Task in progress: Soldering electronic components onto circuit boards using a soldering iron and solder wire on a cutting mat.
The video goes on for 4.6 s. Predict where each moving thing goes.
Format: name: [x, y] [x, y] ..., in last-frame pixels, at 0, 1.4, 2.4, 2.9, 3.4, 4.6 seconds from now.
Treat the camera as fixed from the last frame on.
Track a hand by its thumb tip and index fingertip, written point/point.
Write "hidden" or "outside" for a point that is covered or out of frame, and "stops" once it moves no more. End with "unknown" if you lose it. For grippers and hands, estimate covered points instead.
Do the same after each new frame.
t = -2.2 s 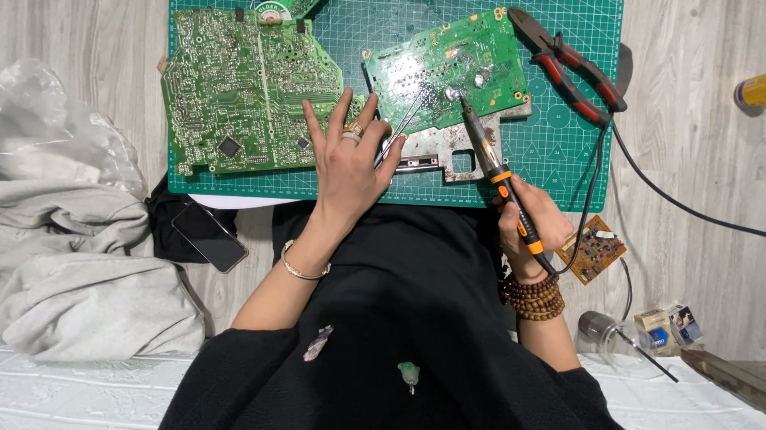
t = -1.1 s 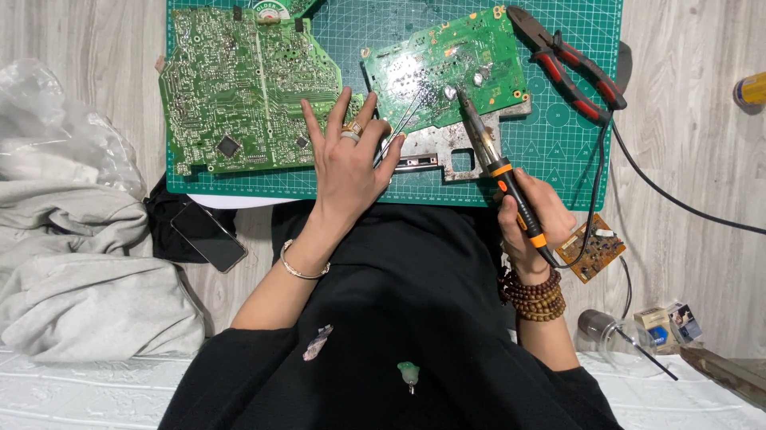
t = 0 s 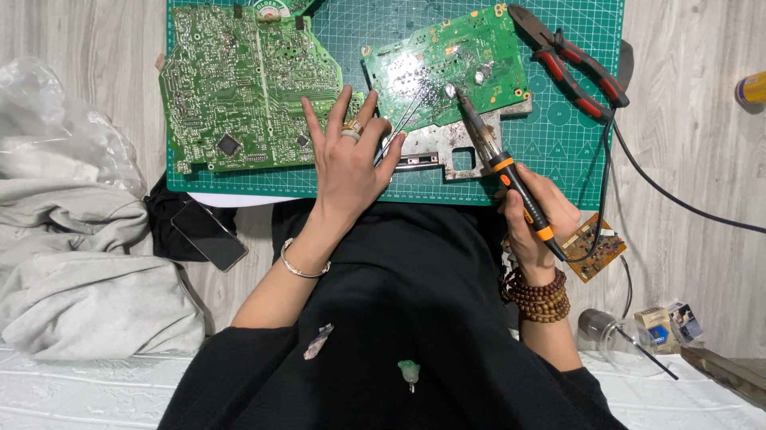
orange and black soldering iron: [504, 167] [503, 168] [495, 171] [490, 171] [486, 174] [485, 179]
right hand: [509, 185]/[516, 164] [511, 188]/[518, 167] [505, 192]/[507, 168] [498, 193]/[502, 169] [493, 197]/[497, 173] [495, 201]/[497, 179]

